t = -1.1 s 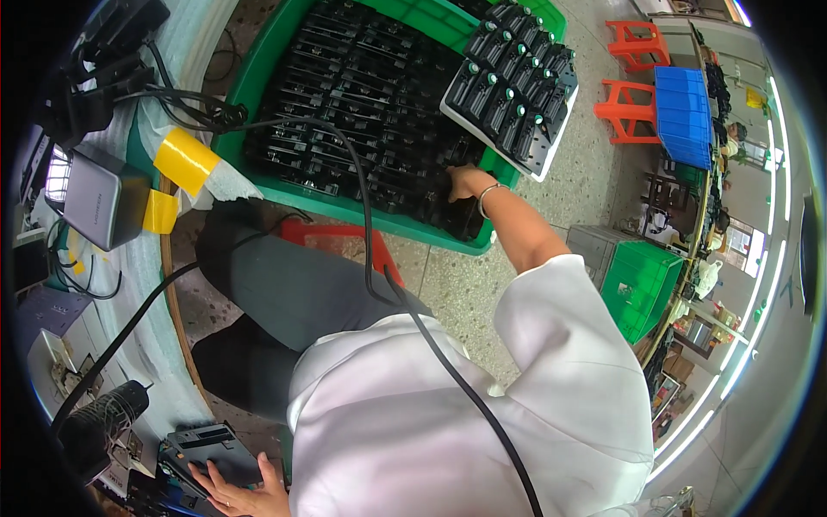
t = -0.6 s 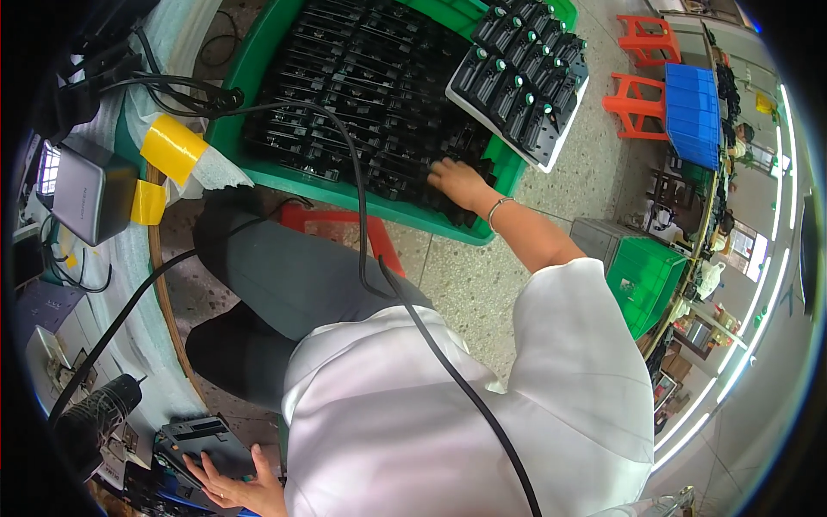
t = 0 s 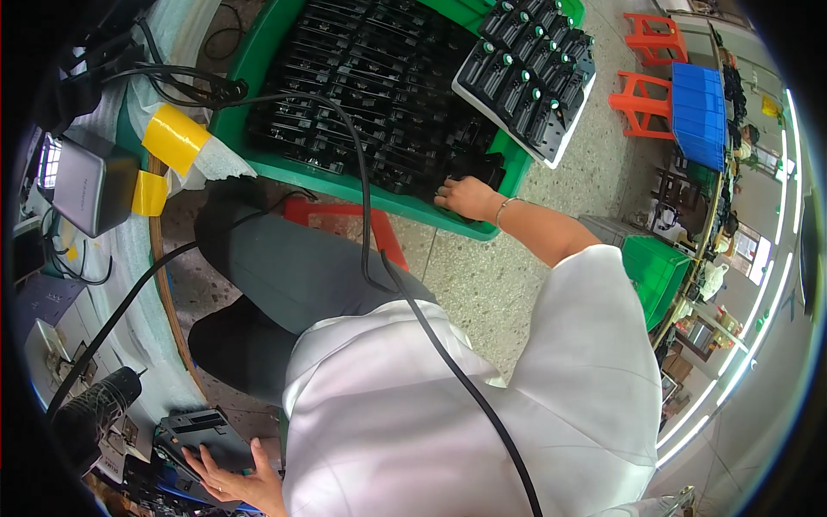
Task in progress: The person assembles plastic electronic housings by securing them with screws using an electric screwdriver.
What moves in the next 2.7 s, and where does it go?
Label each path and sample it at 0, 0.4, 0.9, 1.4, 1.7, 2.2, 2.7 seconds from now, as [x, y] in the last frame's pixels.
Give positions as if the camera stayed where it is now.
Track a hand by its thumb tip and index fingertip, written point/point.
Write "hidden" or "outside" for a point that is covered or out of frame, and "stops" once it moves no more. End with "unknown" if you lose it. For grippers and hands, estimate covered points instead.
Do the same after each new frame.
right hand: [450, 205]/[444, 202] [470, 165]/[467, 148] [487, 167]/[484, 163] [494, 171]/[490, 153] [490, 165]/[494, 157] [466, 171]/[483, 158] [478, 162]/[494, 148]

